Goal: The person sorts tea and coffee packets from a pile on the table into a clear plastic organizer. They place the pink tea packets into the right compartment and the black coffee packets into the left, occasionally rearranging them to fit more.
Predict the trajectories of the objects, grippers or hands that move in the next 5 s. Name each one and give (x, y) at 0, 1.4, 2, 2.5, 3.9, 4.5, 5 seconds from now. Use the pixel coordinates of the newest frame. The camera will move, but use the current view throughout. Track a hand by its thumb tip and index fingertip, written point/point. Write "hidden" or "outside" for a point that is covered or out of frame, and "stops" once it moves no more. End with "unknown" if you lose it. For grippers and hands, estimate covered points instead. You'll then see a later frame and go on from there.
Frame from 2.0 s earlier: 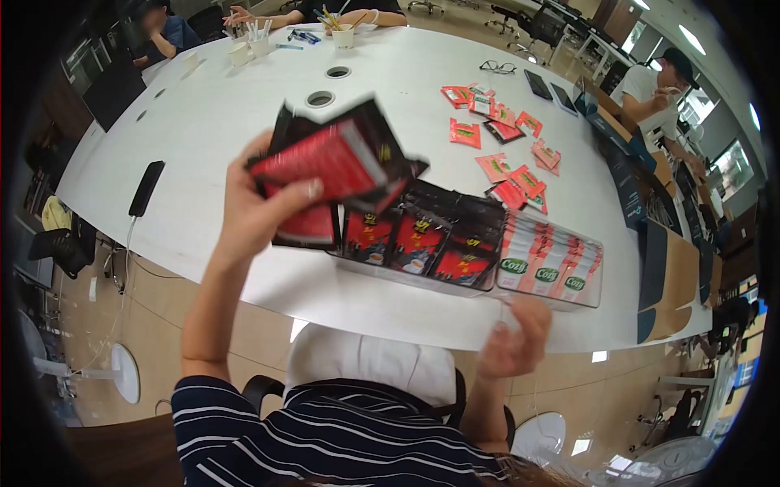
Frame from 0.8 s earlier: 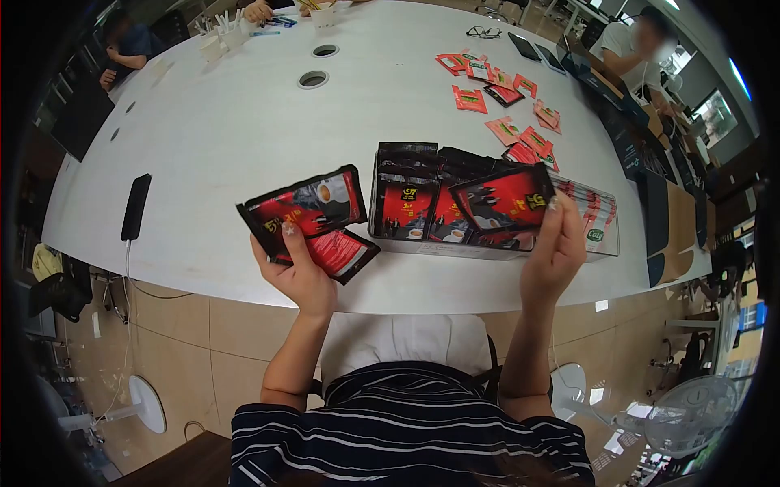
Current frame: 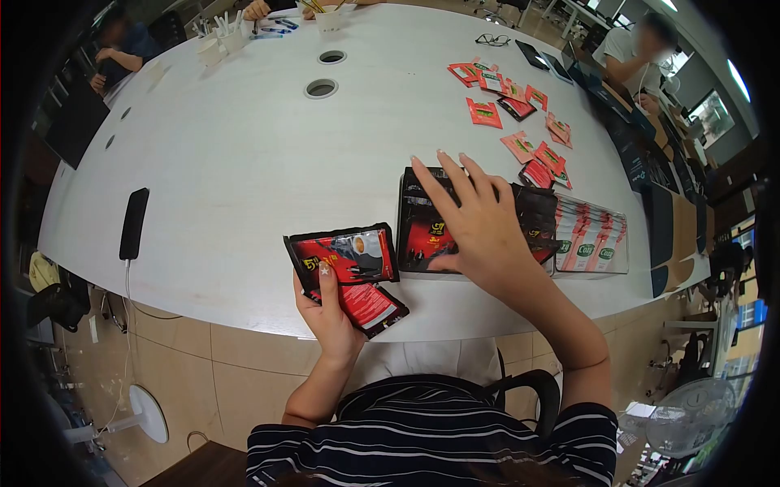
black and red coffee packet: (345, 256) (447, 228) (427, 240) (424, 239) (430, 241) stops
black and red coffee packet: (369, 307) (379, 302) (372, 286) (361, 275) (404, 300) (496, 259) (483, 249)
left hand: (319, 266)/(321, 254) (385, 279)/(359, 243) (367, 271)/(337, 235) (365, 268)/(327, 233) (400, 311)/(416, 296) (420, 305)/(433, 290) (423, 304)/(436, 295)
right hand: (438, 255)/(424, 164) (458, 236)/(466, 198) (446, 249)/(447, 209) (431, 256)/(423, 159) (428, 283)/(433, 269) (510, 254)/(520, 230) (493, 261)/(495, 226)

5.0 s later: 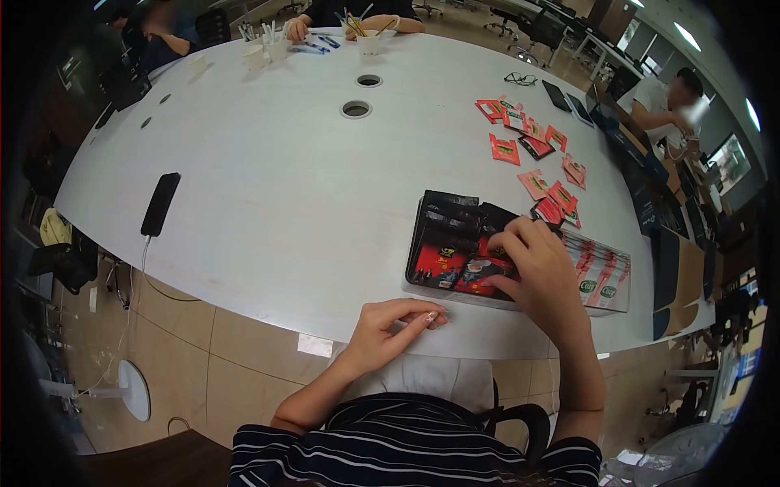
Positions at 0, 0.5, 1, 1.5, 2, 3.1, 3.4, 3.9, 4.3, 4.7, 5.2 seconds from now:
black and red coffee packet: (487, 270) (496, 270) (493, 272) (534, 246) (454, 322) (491, 267) stops
left hand: (427, 315)/(440, 309) (430, 316)/(442, 311) (429, 318)/(442, 312) (434, 322)/(447, 307) (450, 319)/(445, 305) (440, 307)/(447, 298) (443, 309)/(449, 301) (443, 309)/(450, 302) (444, 306)/(451, 299) (442, 308)/(450, 299) outside
right hand: (496, 282)/(500, 250) (508, 269)/(522, 249) (500, 268)/(518, 243) (544, 250)/(566, 257) (472, 337)/(486, 312) (498, 272)/(510, 235) (488, 280)/(501, 196) (489, 278)/(499, 197) (517, 271)/(537, 224) (642, 293)/(652, 268) unknown

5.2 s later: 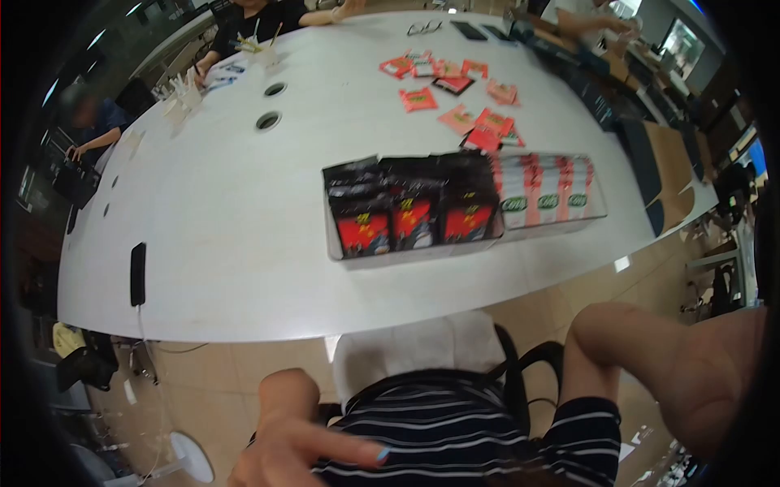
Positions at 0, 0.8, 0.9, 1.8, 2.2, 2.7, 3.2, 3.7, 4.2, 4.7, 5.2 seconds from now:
pink Cozy tea packet: hidden hidden hidden hidden hidden hidden hidden hidden (436, 82) (435, 101) (410, 75)
pink Cozy tea packet: (417, 100) (417, 100) (417, 100) (417, 100) (417, 100) (424, 99) (401, 69) (409, 75) (417, 82) (426, 90) (396, 58)
pink tea packet: hidden hidden hidden (447, 70) (447, 70) (447, 70) (447, 70) (447, 70) (453, 92) (453, 114) (425, 101)
left hand: outside (244, 428)/(237, 290) (248, 384)/(253, 269) (291, 210)/(291, 187) (370, 114)/(372, 105) (418, 111)/(423, 95) (403, 53)/(407, 46) (435, 74)/(426, 61) (427, 93)/(440, 77) (415, 107)/(440, 97) (396, 74)/(398, 70)

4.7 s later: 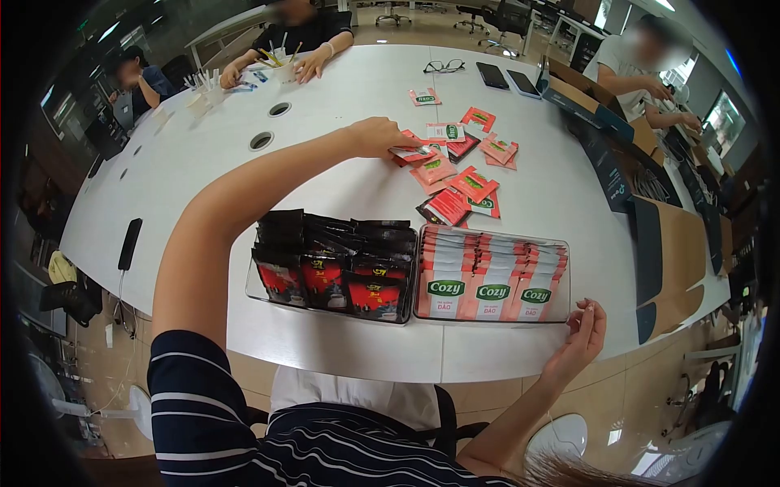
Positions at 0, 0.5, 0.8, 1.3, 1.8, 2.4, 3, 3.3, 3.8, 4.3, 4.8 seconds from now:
pink Cozy tea packet: (412, 152) (384, 121) (354, 110) (296, 248) (417, 336) (445, 293) (437, 293) (433, 285) stops
pink Cozy tea packet: (408, 138) (375, 101) (319, 93) (225, 248) (281, 332) (310, 353) (308, 351) (304, 342) (285, 324) (296, 324) (503, 258)
pink Cozy tea packet: hidden hidden (337, 133) (276, 285) (322, 332) (328, 350) (335, 348) (334, 346) (327, 347) (318, 344) (317, 336)
pink tea packet: (433, 168) (405, 150) stops
pink tea packet: hidden (417, 115) (393, 126) stops
left hand: (391, 156)/(421, 148) (368, 119)/(376, 114) (332, 111)/(341, 111) (244, 269)/(259, 232) (307, 343)/(319, 310) (326, 350)/(341, 323) (324, 357)/(337, 324) (323, 353)/(329, 320) (314, 342)/(329, 315) (318, 345)/(323, 316) (314, 342)/(319, 311)
right hand: (592, 309)/(588, 301) (589, 307)/(588, 298) (588, 305)/(585, 297) (564, 353)/(570, 334) (425, 338)/(430, 324) (443, 301)/(455, 276) (441, 297)/(452, 264) (430, 294)/(445, 264) (310, 305)/(311, 289) (331, 315)/(331, 306) (523, 285)/(538, 278)

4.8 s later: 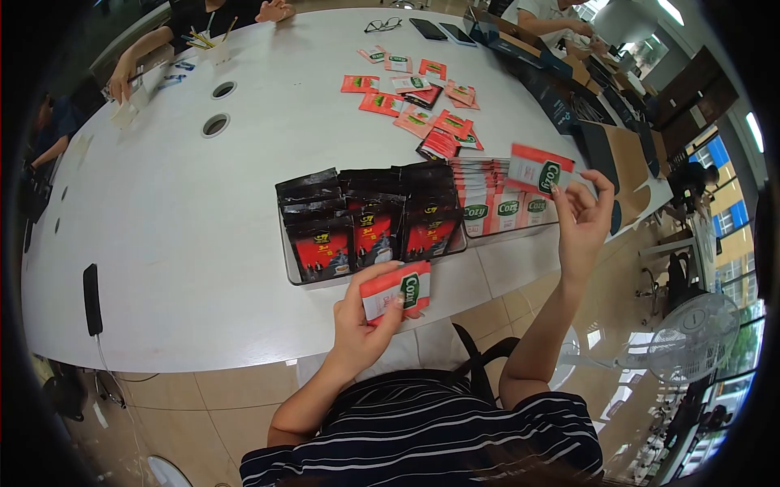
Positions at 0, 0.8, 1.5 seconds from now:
pink Cozy tea packet: (540, 172) (516, 211) (510, 203)
pink Cozy tea packet: (397, 291) (411, 291) (420, 284)
left hand: (396, 298)/(391, 265) (392, 294)/(401, 276) (400, 293)/(405, 273)
right hand: (559, 188)/(568, 181) (531, 201)/(529, 216) (493, 218)/(490, 223)

